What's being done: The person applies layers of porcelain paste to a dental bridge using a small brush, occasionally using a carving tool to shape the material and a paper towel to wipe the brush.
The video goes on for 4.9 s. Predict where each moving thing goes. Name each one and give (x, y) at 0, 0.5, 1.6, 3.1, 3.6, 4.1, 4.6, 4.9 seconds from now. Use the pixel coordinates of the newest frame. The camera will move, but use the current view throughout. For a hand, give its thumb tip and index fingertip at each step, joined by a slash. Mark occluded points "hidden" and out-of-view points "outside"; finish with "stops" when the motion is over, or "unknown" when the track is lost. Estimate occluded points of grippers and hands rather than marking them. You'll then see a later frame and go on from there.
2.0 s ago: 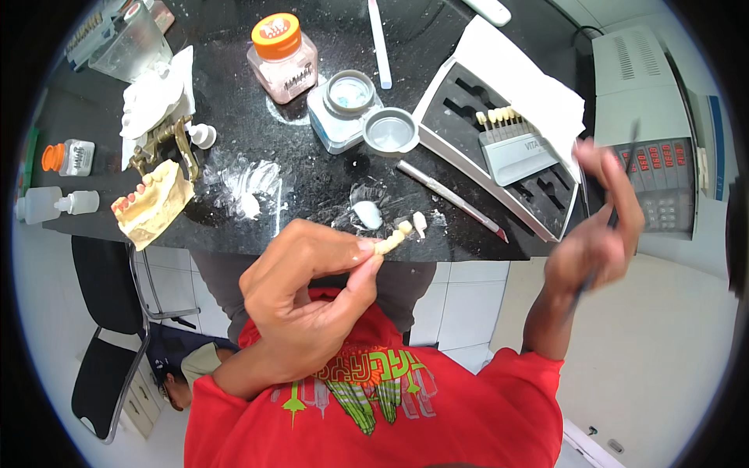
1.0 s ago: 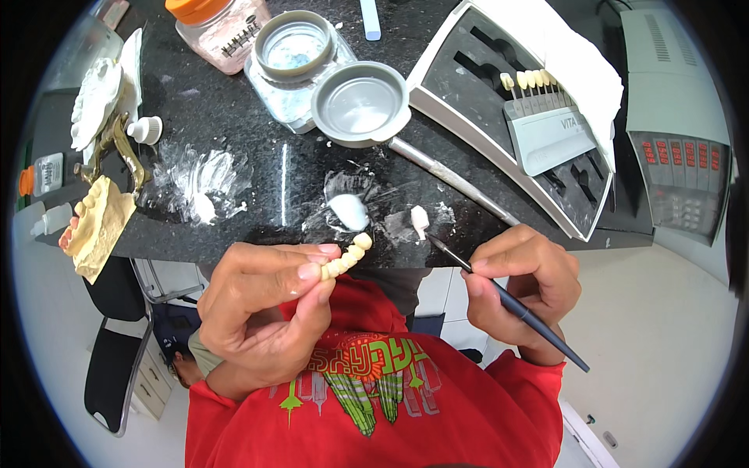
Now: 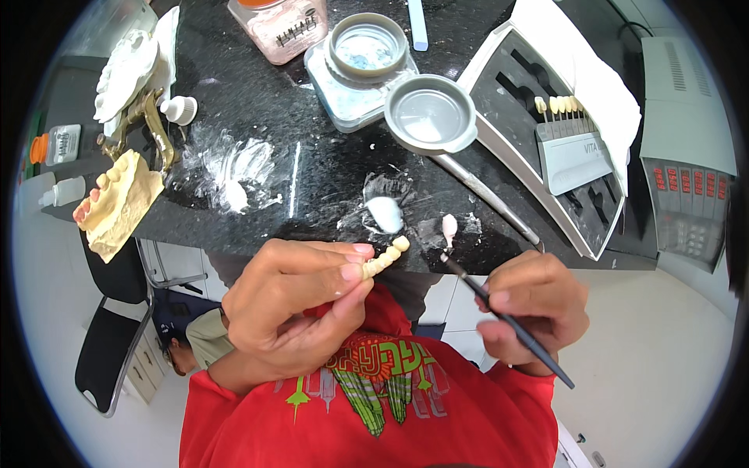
dark-handled porcelain brush: (508, 318) (473, 315) (473, 312) (522, 302) (524, 301) (523, 301) (474, 317) (468, 315)
right hand: (466, 314)/(491, 297) (433, 298)/(457, 289) (438, 300)/(458, 289) (490, 286)/(512, 277) (483, 277)/(503, 270) (481, 282)/(503, 269) (446, 306)/(467, 296) (441, 303)/(461, 292)

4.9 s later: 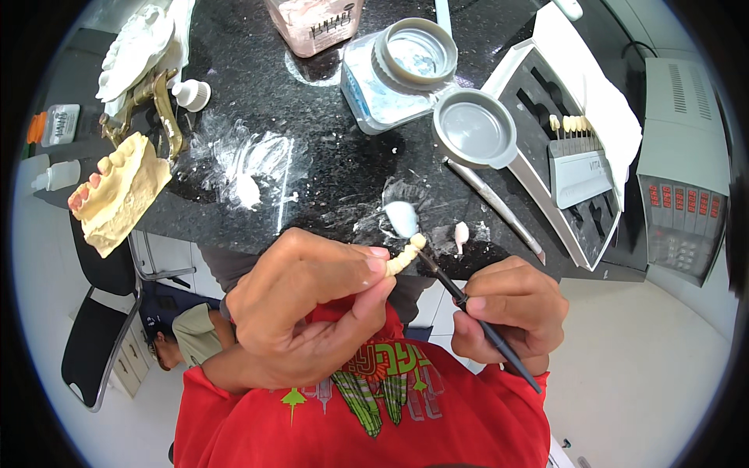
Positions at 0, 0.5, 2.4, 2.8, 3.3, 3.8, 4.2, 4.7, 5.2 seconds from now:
dark-handled porcelain brush: (481, 321) (483, 321) (633, 147) (536, 43) stops
silver carving knife: (499, 206) (499, 206) (499, 206) (499, 206) (595, 317) (485, 308) (471, 308) (469, 309) (463, 303)
left hand: (383, 277)/(373, 266) (382, 276)/(372, 265) (373, 260)/(368, 252) (375, 259)/(368, 252) (377, 259)/(371, 252) (379, 261)/(370, 254) (375, 266)/(371, 259) (364, 266)/(369, 263) (365, 267)/(368, 262)
right hand: (445, 308)/(468, 298) (449, 307)/(470, 298) (621, 169)/(641, 141) (585, 194)/(599, 170) (567, 318)/(602, 316) (459, 298)/(484, 291) (449, 298)/(468, 295) (446, 308)/(468, 303) (441, 298)/(462, 299)

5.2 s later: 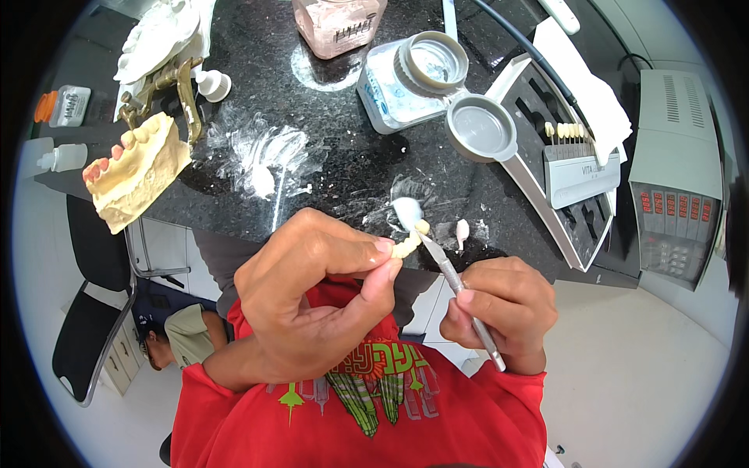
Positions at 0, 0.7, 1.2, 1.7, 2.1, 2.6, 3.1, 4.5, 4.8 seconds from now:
cream dental bridge: (410, 242) (411, 243) (410, 243) (406, 253) (445, 234) (467, 227) (481, 245) (472, 247) (470, 243)
silver carving knife: (463, 298) (464, 298) (472, 302) (678, 286) (574, 152) stops
white paper towel: (606, 117) (606, 117) (606, 117) (606, 117) (606, 117) (609, 118) (544, 169) (499, 196) (563, 159)
left hand: (371, 261)/(377, 253) (371, 260)/(379, 255) (371, 259)/(377, 256) (379, 266)/(377, 262) (406, 253)/(399, 252) (429, 242)/(425, 239) (447, 248)/(445, 242) (444, 251)/(442, 244) (435, 257)/(436, 249)
right hand: (442, 293)/(463, 292) (446, 291)/(460, 295) (455, 294)/(470, 289) (663, 272)/(656, 240) (582, 180)/(594, 164) (629, 150)/(630, 137) (558, 235)/(578, 222) (516, 248)/(531, 235) (623, 202)/(643, 198)

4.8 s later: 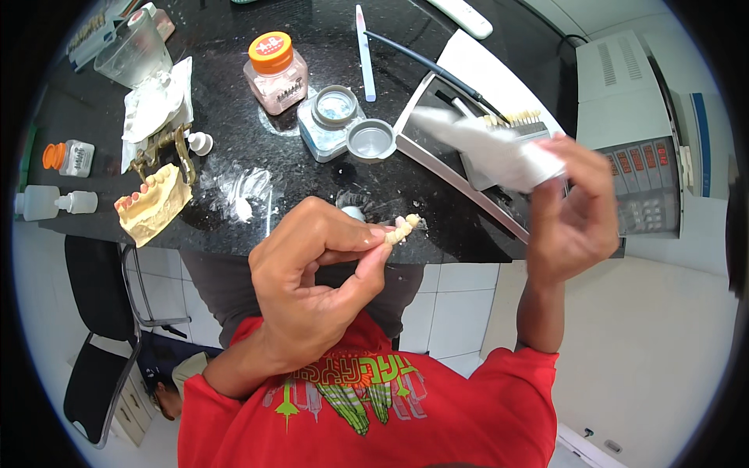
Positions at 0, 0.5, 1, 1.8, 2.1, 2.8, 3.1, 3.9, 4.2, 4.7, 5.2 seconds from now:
cream dental bridge: (403, 230) (373, 245) (358, 237) (368, 247) (367, 248) (372, 245) stops
dark-handled porcelain brush: (441, 71) (441, 71) (441, 57) (483, 273) (481, 271) (444, 282) (445, 283) (446, 281) (449, 279) (451, 280) (443, 285)
white paper towel: (491, 150) (530, 98) stops
left hand: (379, 248)/(374, 239) (350, 260)/(346, 255) (346, 253)/(343, 246) (354, 265)/(351, 254) (354, 267)/(348, 255) (365, 267)/(356, 254) (366, 265)/(355, 253) (367, 264)/(356, 256) (367, 268)/(364, 252) (369, 278)/(369, 263) (369, 263)/(360, 256)
right hand: (534, 164)/(553, 154) (578, 126)/(582, 106) (484, 79)/(476, 58) (443, 261)/(456, 249) (441, 261)/(453, 248) (413, 283)/(428, 264) (412, 279)/(422, 262) (411, 277)/(421, 262) (414, 277)/(426, 259) (418, 277)/(427, 257) (411, 282)/(419, 267)

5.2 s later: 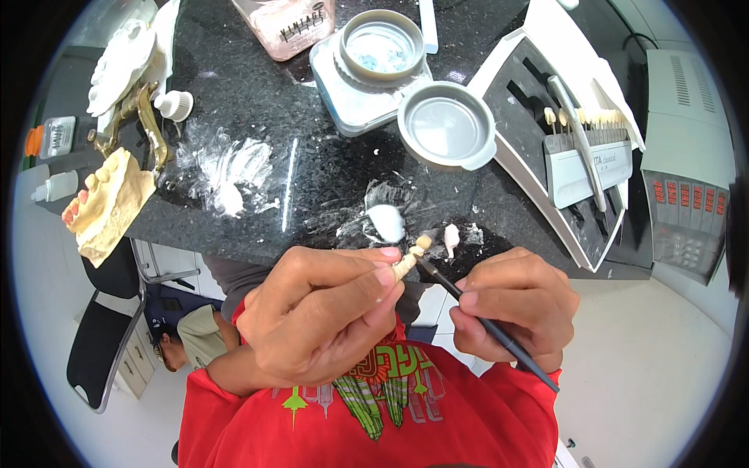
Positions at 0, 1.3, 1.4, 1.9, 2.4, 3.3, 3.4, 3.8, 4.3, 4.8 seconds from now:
cream dental bridge: (411, 257) (315, 292) (245, 309) (111, 258) (99, 236) (185, 332) (246, 334) (350, 266) (363, 255) (380, 247)
dark-handled porcelain brush: (487, 322) hidden hidden hidden (79, 117) (609, 385) (580, 360) (531, 310) (531, 310) (476, 336)
left hand: (398, 276)/(388, 274) (307, 304)/(277, 308) (251, 316)/(213, 325) (115, 273)/(103, 273) (106, 251)/(92, 252) (179, 347)/(163, 332) (227, 348)/(209, 334) (318, 279)/(300, 268) (340, 277)/(324, 267) (358, 269)/(344, 262)

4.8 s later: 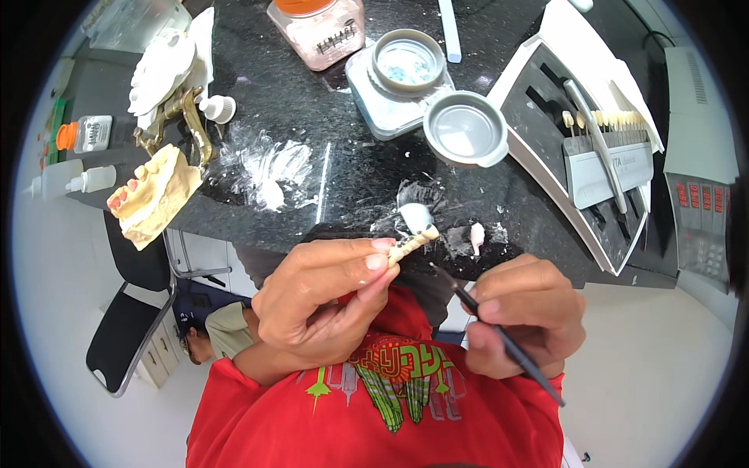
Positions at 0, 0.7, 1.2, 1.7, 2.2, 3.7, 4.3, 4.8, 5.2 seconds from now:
cream dental bridge: (412, 245) (412, 249) (409, 251) (409, 252) (406, 270) (422, 247) (419, 249) (410, 256) (409, 257)
dark-handled porcelain brush: (499, 331) (477, 335) (479, 336) (478, 336) (557, 316) (480, 338) (559, 307) stops
left hand: (391, 265)/(378, 257) (399, 271)/(377, 267) (397, 273)/(378, 269) (395, 273)/(377, 270) (383, 287)/(359, 275) (394, 271)/(379, 273) (393, 272)/(378, 273) (387, 280)/(369, 269) (380, 272)/(362, 259)
right hand: (456, 323)/(483, 304) (432, 312)/(456, 303) (433, 315)/(457, 303) (431, 315)/(450, 302) (518, 285)/(538, 275) (438, 318)/(459, 308) (517, 279)/(540, 267) (510, 277)/(534, 268) (513, 275)/(531, 269)

